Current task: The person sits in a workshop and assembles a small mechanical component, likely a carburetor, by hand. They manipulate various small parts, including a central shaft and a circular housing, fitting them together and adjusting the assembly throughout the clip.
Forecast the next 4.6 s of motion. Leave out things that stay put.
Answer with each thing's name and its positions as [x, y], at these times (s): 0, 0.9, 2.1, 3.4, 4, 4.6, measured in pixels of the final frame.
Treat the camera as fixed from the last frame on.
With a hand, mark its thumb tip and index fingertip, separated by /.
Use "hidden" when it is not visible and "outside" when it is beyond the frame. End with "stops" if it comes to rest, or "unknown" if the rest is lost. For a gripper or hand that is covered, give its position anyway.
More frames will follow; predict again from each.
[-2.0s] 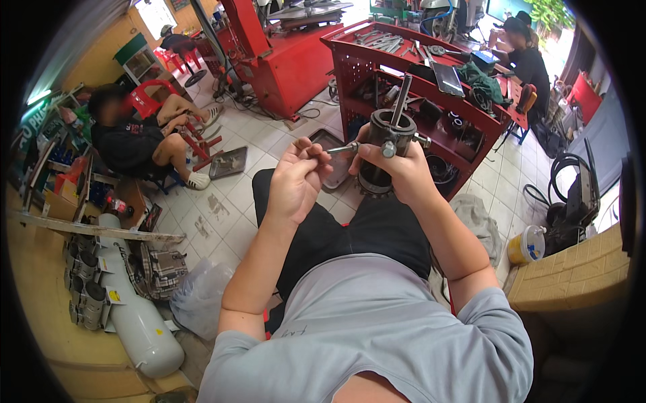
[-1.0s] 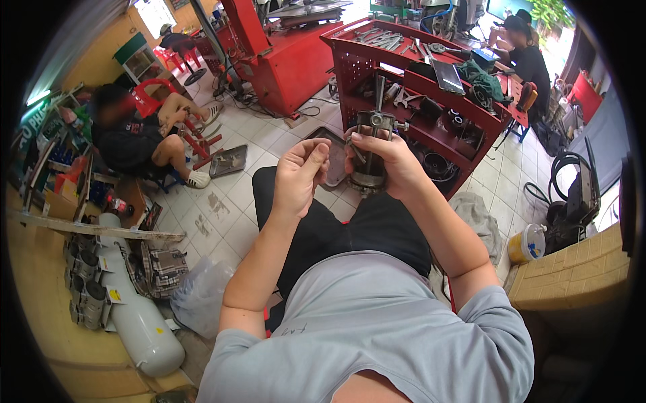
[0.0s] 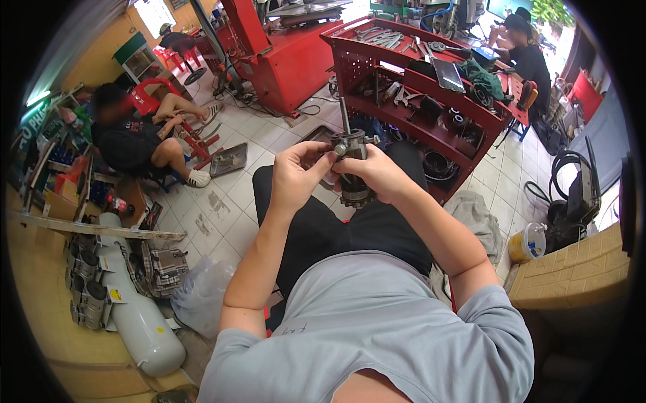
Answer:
cylindrical metal housing with central shaft: [352, 165] [359, 156] [362, 158] [365, 164] [359, 163] [331, 148]
left hand: [331, 153]/[333, 150] [335, 162]/[335, 152] [334, 155]/[329, 145] [344, 168]/[352, 162] [347, 167]/[353, 162] [328, 147]/[331, 146]
right hand: [334, 164]/[331, 161] [339, 155]/[338, 152] [358, 146]/[342, 143] [356, 153]/[337, 142] [370, 155]/[360, 150] [373, 125]/[368, 123]

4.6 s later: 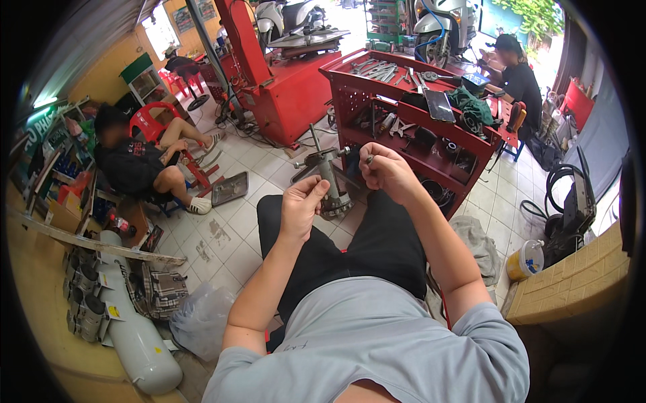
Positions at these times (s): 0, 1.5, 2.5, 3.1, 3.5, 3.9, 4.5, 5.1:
silver hex bolt: [368, 160] [363, 181] [359, 185] [358, 187] [358, 183] stops
right hand: [367, 159]/[363, 158] [336, 181]/[339, 184] [335, 185]/[338, 185] [334, 186]/[336, 187] [335, 183]/[342, 188] stops

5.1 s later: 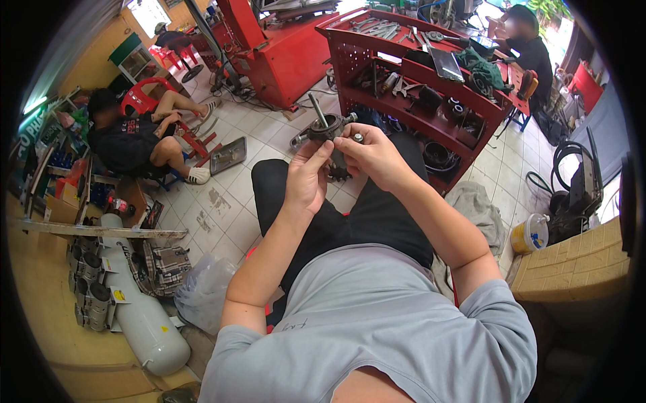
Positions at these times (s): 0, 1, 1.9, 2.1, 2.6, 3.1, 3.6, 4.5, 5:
cylindrical metal housing with central shaft: [330, 144] [328, 153] [321, 147] [319, 144] [317, 142] [319, 142] [321, 143] [326, 148] [325, 151]
silver hex bolt: [357, 137] [342, 128] [328, 140] [326, 138] [325, 141] [328, 141] stops
right hand: [334, 137]/[340, 147] [341, 138]/[345, 137] [340, 151]/[339, 139] [339, 153]/[337, 139] [336, 154]/[340, 144] [334, 147]/[354, 157] [332, 146]/[345, 146] [333, 142]/[354, 160] [333, 152]/[334, 139]

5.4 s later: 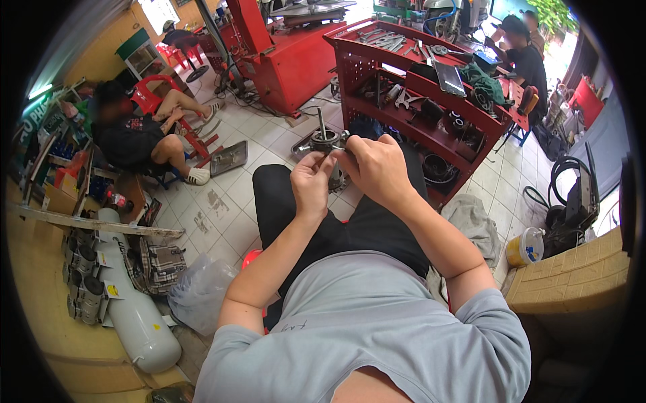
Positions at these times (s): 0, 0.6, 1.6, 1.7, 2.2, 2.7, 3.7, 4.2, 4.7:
right hand: [338, 155]/[355, 156] [339, 154]/[350, 146] [337, 160]/[355, 156] [340, 163]/[358, 157] [343, 163]/[360, 158] [344, 161]/[359, 157] [345, 160]/[360, 160] [341, 159]/[360, 172] [338, 161]/[357, 171]

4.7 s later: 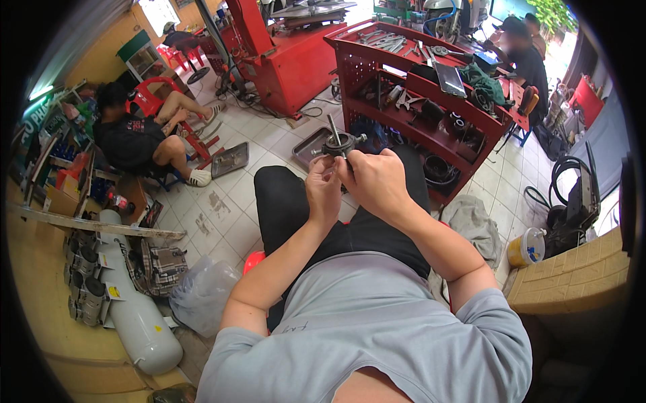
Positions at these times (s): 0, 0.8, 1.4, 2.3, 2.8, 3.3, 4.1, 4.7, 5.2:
cylindrical metal housing with central shaft: [338, 153] [311, 145] [304, 160] [304, 159] [310, 150] stops
silver hex bolt: [337, 158] [336, 173] [337, 188] [333, 186] [337, 181] [336, 171] stops
left hand: [336, 159]/[340, 156] [324, 166]/[320, 162] [312, 170]/[301, 161] [313, 169]/[311, 166] [323, 170]/[317, 170] stops
right hand: [339, 163]/[358, 173] [336, 189]/[349, 181] [334, 201]/[351, 191] [335, 202]/[348, 186] [333, 195]/[348, 179] stops

